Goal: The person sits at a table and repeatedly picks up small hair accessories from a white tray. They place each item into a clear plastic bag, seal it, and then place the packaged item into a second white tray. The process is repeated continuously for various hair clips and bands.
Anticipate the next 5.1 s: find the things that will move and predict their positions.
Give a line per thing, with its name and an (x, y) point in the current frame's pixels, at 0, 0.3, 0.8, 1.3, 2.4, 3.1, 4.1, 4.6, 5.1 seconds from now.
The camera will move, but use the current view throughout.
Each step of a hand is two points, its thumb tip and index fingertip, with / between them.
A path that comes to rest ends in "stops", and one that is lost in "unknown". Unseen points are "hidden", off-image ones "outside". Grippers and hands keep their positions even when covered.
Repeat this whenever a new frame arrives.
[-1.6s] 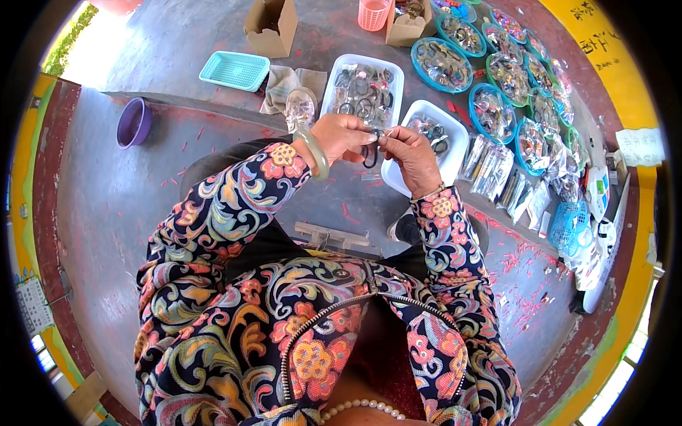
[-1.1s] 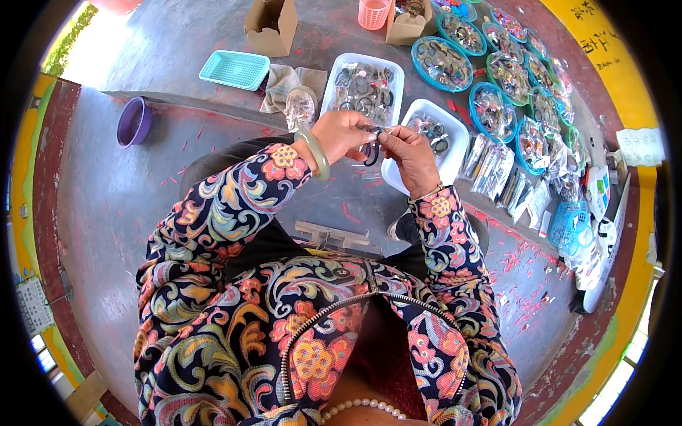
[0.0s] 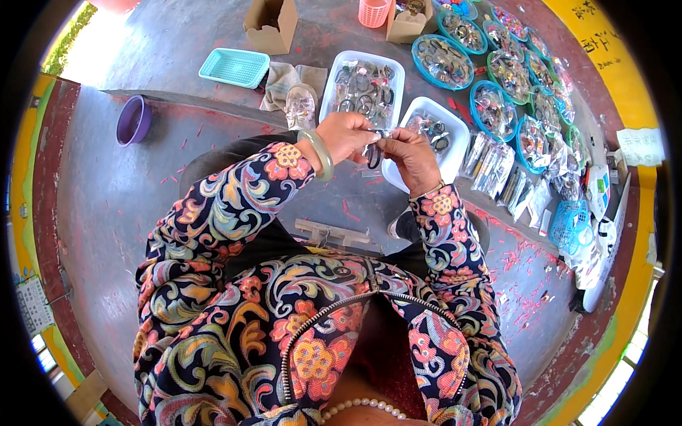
black hair tie in clear bag: (373, 152) (375, 153) (382, 146) (375, 117) (360, 113) (366, 117) hidden hidden hidden
bagged black hair tie with yellow bead: hidden hidden hidden hidden hidden hidden (397, 151) (403, 157) (415, 126)
left hand: (378, 133)/(375, 137) (376, 133)/(372, 137) (379, 149)/(372, 153) (368, 123)/(365, 127) (323, 55)/(339, 56) (323, 52)/(338, 50) (322, 63)/(339, 65) (337, 71)/(351, 73) (349, 88)/(358, 90)
right hand: (383, 140)/(385, 141) (391, 128)/(385, 134) (402, 127)/(396, 133) (390, 131)/(385, 134) (366, 117)/(364, 118) (371, 104)/(368, 105) (405, 149)/(407, 155) (405, 156)/(408, 163) (422, 126)/(421, 128)

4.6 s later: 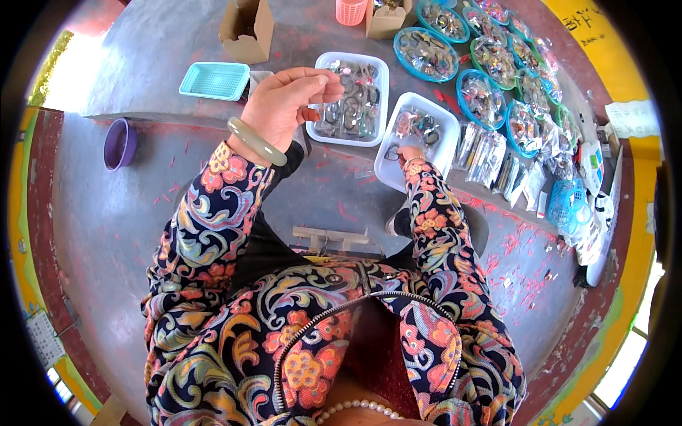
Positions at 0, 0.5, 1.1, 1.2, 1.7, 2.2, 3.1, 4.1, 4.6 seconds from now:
bagged black hair tie with yellow bead: (393, 152) (403, 124) (359, 137) (360, 142) (361, 148) (354, 148) (360, 150) (334, 146) (330, 152)
left hand: (317, 78)/(332, 78) (332, 94)/(341, 95) (358, 120)/(361, 120) (360, 124)/(362, 125) (360, 130)/(360, 132) (353, 127)/(352, 130) (363, 138)/(356, 146) (343, 119)/(343, 122) (333, 116)/(334, 118)
right hand: (394, 152)/(398, 157) (410, 122)/(409, 124) (375, 127)/(371, 127) (375, 128)/(371, 129) (375, 130)/(374, 133) (371, 128)/(369, 131) (380, 120)/(375, 124) (361, 136)/(361, 139) (357, 147)/(355, 147)

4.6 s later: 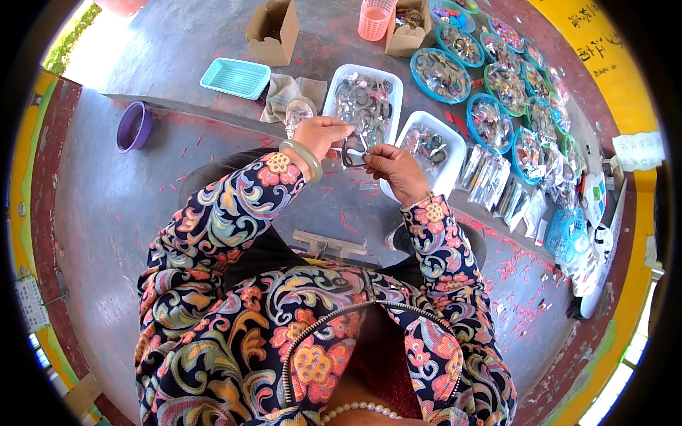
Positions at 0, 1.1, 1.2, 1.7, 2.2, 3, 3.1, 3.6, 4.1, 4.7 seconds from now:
bagged black hair tie with yellow bead: (355, 149) (356, 120) (357, 123) hidden hidden hidden hidden hidden hidden hidden
thick black hair bands in clear bag: hidden hidden hidden (443, 156) (443, 156) (443, 156) (443, 156) (443, 156) (445, 154) (445, 141)
left hand: (350, 126)/(350, 129) (330, 85)/(342, 80) (330, 87)/(343, 80) (341, 92)/(354, 88) (347, 99)/(360, 97) (352, 107)/(363, 106) (351, 108)/(362, 108) (353, 110)/(364, 109) (357, 113)/(368, 110) (363, 116)/(372, 120)
right hand: (369, 158)/(367, 158) (387, 117)/(385, 120) (397, 122)/(393, 125) (455, 166)/(454, 170) (433, 164)/(429, 167) (434, 167)/(430, 171) (429, 164)/(426, 167) (436, 164)/(432, 167) (431, 164)/(433, 168) (451, 137)/(448, 138)

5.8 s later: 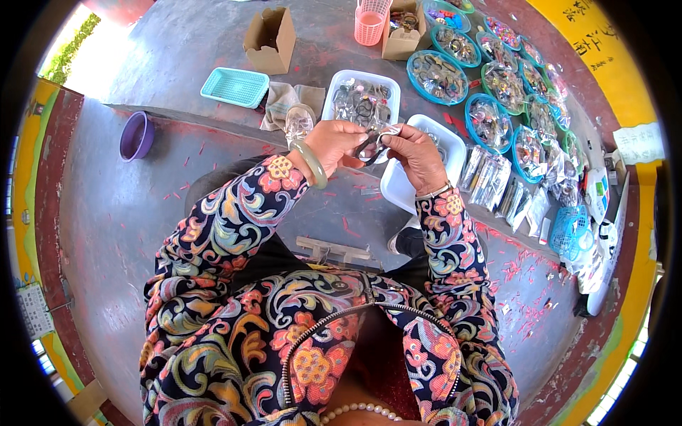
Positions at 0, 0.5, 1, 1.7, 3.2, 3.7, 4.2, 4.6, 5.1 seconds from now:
left hand: (365, 134)/(369, 134) (362, 132)/(366, 135) (360, 136)/(363, 135) (360, 141)/(361, 142) (364, 144)/(362, 148) (356, 127)/(349, 124) (360, 130)/(359, 131) (366, 131)/(362, 129) (361, 143)/(356, 143)
right hand: (387, 138)/(384, 134) (386, 137)/(383, 133) (381, 137)/(378, 133) (394, 126)/(384, 127) (380, 136)/(376, 132) (386, 134)/(386, 135) (370, 159)/(363, 151) (369, 156)/(364, 147) (378, 140)/(376, 138)

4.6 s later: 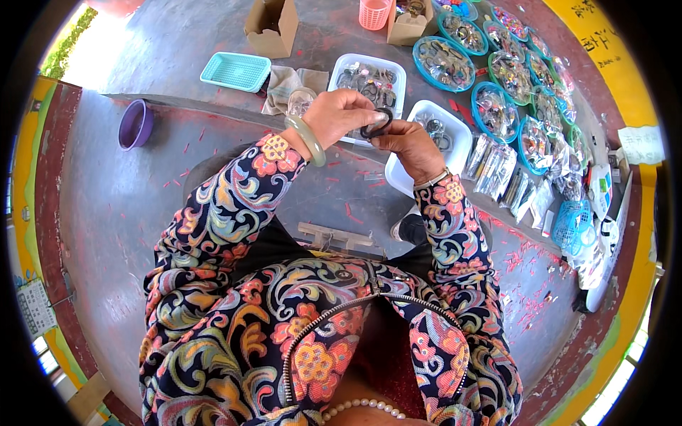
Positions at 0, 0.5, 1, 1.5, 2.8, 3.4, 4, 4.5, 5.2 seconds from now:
thick black hair bands in clear bag: (376, 122) (378, 120) (380, 117) (380, 127) (380, 132) (389, 129) (395, 124) (391, 123) (391, 109)
left hand: (373, 115)/(369, 114) (368, 127)/(362, 128) (378, 136)/(370, 138) (374, 150)/(366, 144) (378, 155)/(372, 147) (380, 145)/(384, 143) (376, 140)/(380, 137) (377, 135)/(378, 133) (372, 111)/(373, 110)
right hand: (376, 141)/(371, 132) (385, 125)/(383, 122) (390, 120)/(389, 121) (394, 119)/(390, 119) (394, 116)/(391, 115) (403, 114)/(401, 111) (416, 109)/(413, 106) (410, 109)/(408, 107) (402, 117)/(404, 119)

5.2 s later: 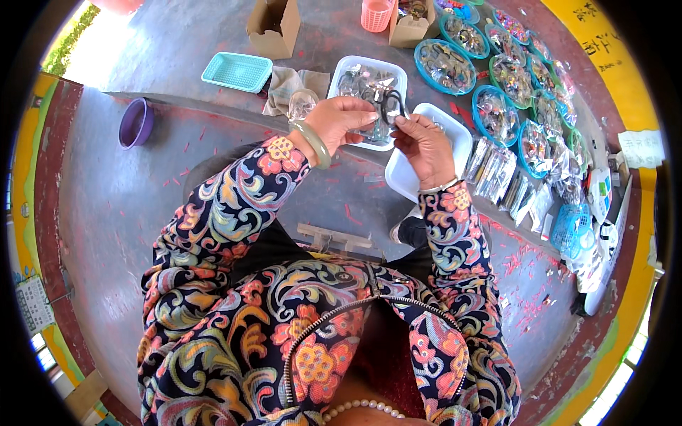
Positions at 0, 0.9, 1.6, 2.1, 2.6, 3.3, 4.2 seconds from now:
thick black hair bands in clear bag: (391, 111) (380, 135) (376, 136) (369, 140) (364, 153) (387, 121) (390, 86)
left hand: (371, 112)/(373, 111) (371, 121)/(371, 128) (374, 122)/(373, 125) (367, 122)/(367, 127) (368, 137)/(365, 141) (355, 124)/(346, 115) (372, 191)/(366, 178)
right hand: (402, 118)/(404, 121) (400, 115)/(394, 117) (391, 120)/(388, 118) (399, 114)/(394, 117) (388, 138)/(386, 136) (414, 119)/(409, 118) (400, 98)/(399, 97)

